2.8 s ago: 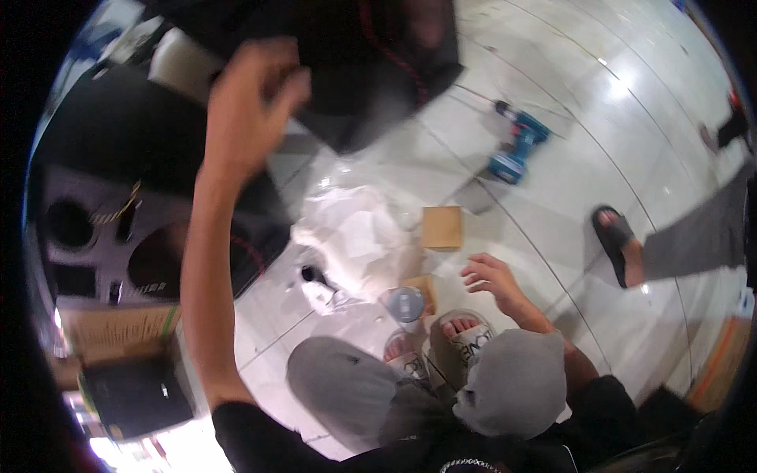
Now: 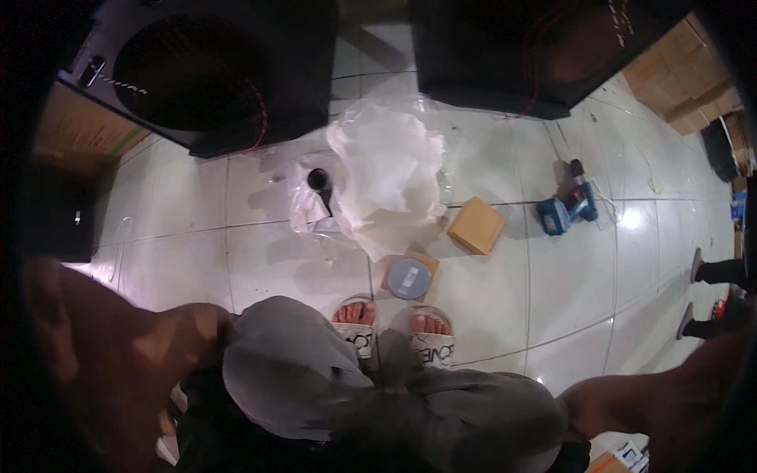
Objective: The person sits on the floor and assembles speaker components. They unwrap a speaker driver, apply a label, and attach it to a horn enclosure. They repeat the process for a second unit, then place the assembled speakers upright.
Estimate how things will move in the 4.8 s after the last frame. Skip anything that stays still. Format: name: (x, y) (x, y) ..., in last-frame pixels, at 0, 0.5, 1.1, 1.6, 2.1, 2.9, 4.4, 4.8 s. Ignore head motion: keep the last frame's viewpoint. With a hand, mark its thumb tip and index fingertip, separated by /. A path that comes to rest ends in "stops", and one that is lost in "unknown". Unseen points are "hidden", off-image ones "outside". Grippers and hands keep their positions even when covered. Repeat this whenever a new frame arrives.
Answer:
black square speaker horn: (319, 186) (319, 186) (319, 186) (308, 191) (255, 192) (398, 211) (611, 254) (546, 241)
white wrapping sheet: (388, 177) (388, 177) (388, 177) (388, 177) (388, 177) hidden (285, 162) (383, 143)
white wrapping sheet: (310, 206) (310, 206) (310, 206) (306, 221) (302, 196) (441, 177) (565, 223) (477, 215)
clear plastic bag: (305, 213) (305, 213) (305, 213) (303, 228) (303, 179) (437, 158) (548, 203) (461, 200)

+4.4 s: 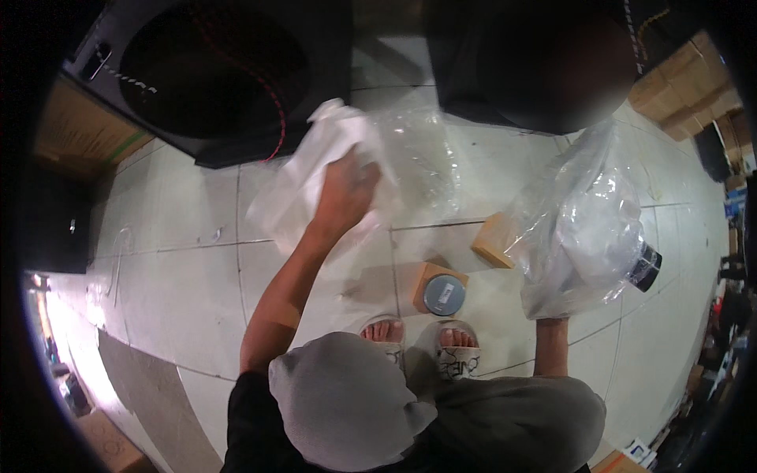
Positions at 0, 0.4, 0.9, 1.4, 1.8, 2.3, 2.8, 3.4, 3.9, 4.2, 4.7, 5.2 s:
black square speaker horn: (627, 263) (567, 254) (488, 211) (473, 225) (522, 223) (483, 228) (485, 218) (431, 200) (392, 213) (387, 221) (397, 219) (378, 212)
round grey speaker driver: (444, 294) (444, 294) (444, 294) (444, 294) (444, 294) (444, 294) (444, 294) (444, 294) (444, 294) (444, 294) (443, 295) (401, 175)
white wrapping sheet: (322, 177) (412, 158) (418, 174) (429, 203) (429, 203) (429, 203) (429, 203) hidden hidden hidden hidden hidden
white wrapping sheet: (585, 236) (506, 232) (465, 210) (470, 250) (486, 234) (466, 204) (320, 192) (357, 240) stops
clear plastic bag: (574, 219) (498, 218) (449, 197) (398, 187) (412, 180) (345, 124) (227, 144) (293, 187) (352, 266) (388, 272) stops
left hand: (371, 172)/(368, 159) (431, 238)/(435, 218) (380, 182)/(412, 181) (334, 151)/(348, 163) (386, 186)/(380, 178) (411, 189)/(409, 206) (248, 187)/(251, 185) (336, 212)/(327, 206) (393, 279)/(397, 276) (379, 293)/(389, 282) (405, 222)/(382, 194) (397, 211)/(374, 191)
right hand: (578, 267)/(559, 249) (551, 278)/(537, 259) (502, 236)/(499, 226) (506, 255)/(501, 245) (537, 256)/(534, 241) (509, 249)/(509, 247) (540, 247)/(535, 224) (489, 222)/(481, 207) (440, 218)/(433, 210) (424, 220)/(428, 212) (432, 313)/(438, 267) (395, 196)/(401, 157)

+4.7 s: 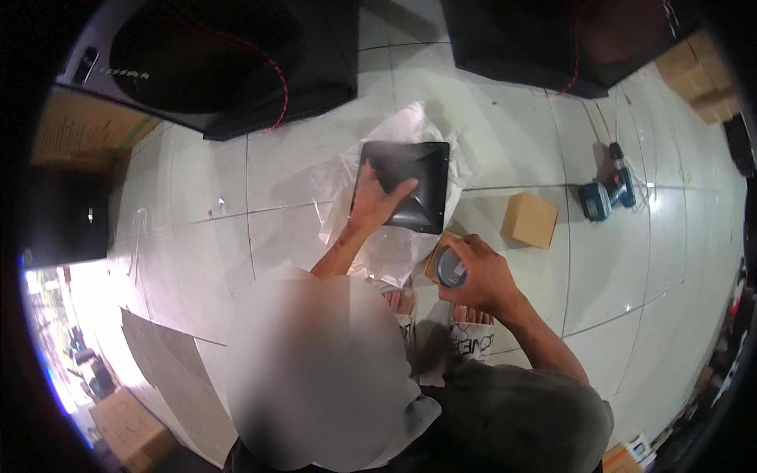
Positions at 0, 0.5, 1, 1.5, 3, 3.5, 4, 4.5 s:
black square speaker horn: (407, 183) (389, 175) (379, 172) (406, 162) (397, 170) (394, 186) (397, 177) (400, 167)
round grey speaker driver: (453, 267) (405, 134) (374, 173) hidden hidden hidden hidden hidden
left hand: (415, 186)/(391, 157) (409, 174)/(384, 154) (406, 181)/(383, 161) (393, 178)/(385, 173) (381, 172)/(374, 169) (378, 171)/(372, 170) (376, 177)/(367, 169) (381, 178)/(374, 169)
right hand: (442, 287)/(450, 236) (398, 158)/(407, 115) (392, 196)/(366, 152) (369, 178)/(371, 166) (365, 172)/(361, 163) (366, 181)/(362, 175) (360, 176)/(361, 169) (368, 176)/(366, 161)

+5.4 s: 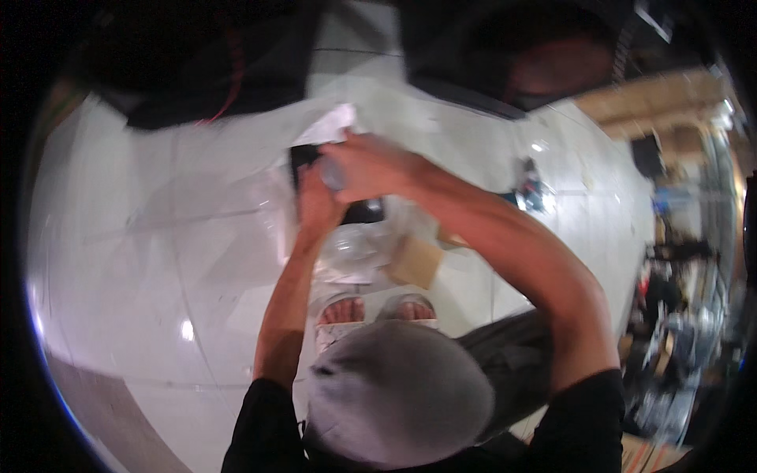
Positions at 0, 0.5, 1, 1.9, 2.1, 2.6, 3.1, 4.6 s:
black square speaker horn: (331, 187) (338, 176) (357, 170) stops
round grey speaker driver: (332, 173) (420, 164) (436, 172) stops
left hand: (350, 189)/(324, 163) (391, 191)/(383, 163) (401, 193)/(396, 166) (401, 189)/(399, 160) stops
right hand: (345, 197)/(326, 152) (417, 196)/(410, 141) (427, 201)/(425, 154) (417, 171)/(424, 166) (421, 181)/(426, 164) (432, 198)/(419, 151) (432, 200)/(419, 150) (429, 145)/(432, 159)

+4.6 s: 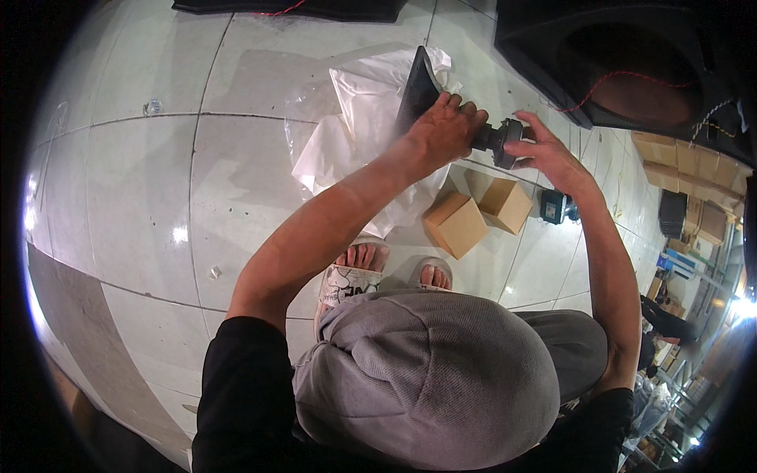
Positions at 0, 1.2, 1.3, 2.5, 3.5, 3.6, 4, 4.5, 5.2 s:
black square speaker horn: (423, 111) (409, 113) (410, 109) (405, 109) stops
round grey speaker driver: (507, 143) (495, 146) (495, 140) (479, 132) (476, 131) (473, 123) (475, 122) (477, 124) (472, 121)
left hand: (464, 148)/(474, 117) (446, 144)/(460, 112) (446, 143)/(461, 111) (427, 129)/(446, 92) (422, 129)/(442, 92) (422, 128)/(442, 91) (422, 129)/(443, 91) (428, 133)/(442, 100) (430, 132)/(439, 96)
right hand: (519, 115)/(507, 129) (501, 131)/(488, 129) (503, 124)/(482, 135) (472, 140)/(485, 115) (468, 138)/(470, 114) (461, 147)/(480, 103) (464, 144)/(476, 108) (465, 148)/(478, 104) (454, 127)/(472, 107)

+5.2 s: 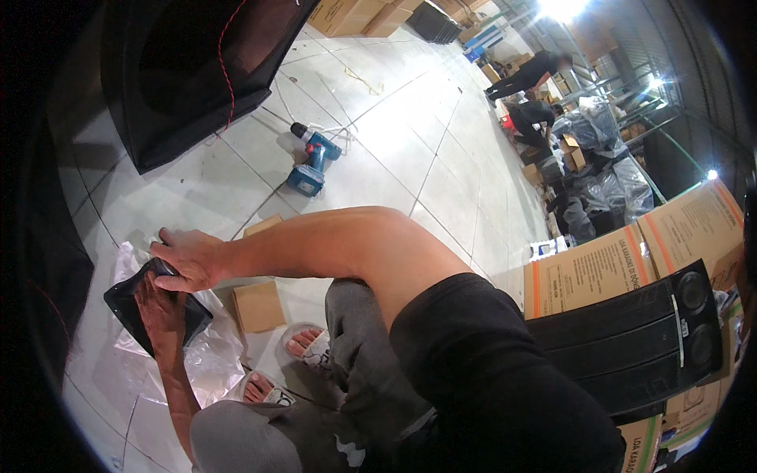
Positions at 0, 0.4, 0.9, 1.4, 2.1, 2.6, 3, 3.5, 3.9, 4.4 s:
black square speaker horn: (154, 307) (160, 302) (168, 297) (170, 301) (180, 290) (181, 288) (155, 300) (87, 348) hidden hidden
round grey speaker driver: (169, 264) (174, 253) (201, 237) (198, 241) (223, 250) (217, 246) (190, 251) hidden hidden hidden
left hand: (178, 289)/(152, 268) (171, 285)/(144, 261) (131, 273)/(123, 266) (129, 286)/(121, 277) (139, 265)/(133, 257) (141, 268)/(134, 262) (109, 297)/(127, 293) unknown
right hand: (165, 288)/(162, 253) (169, 270)/(173, 242) (186, 229)/(192, 232) (192, 234)/(197, 236) (207, 229)/(206, 234) (198, 225)/(199, 232) (194, 203)/(187, 205) (176, 363)/(146, 303) (195, 355)/(166, 320) (194, 354)/(166, 321)

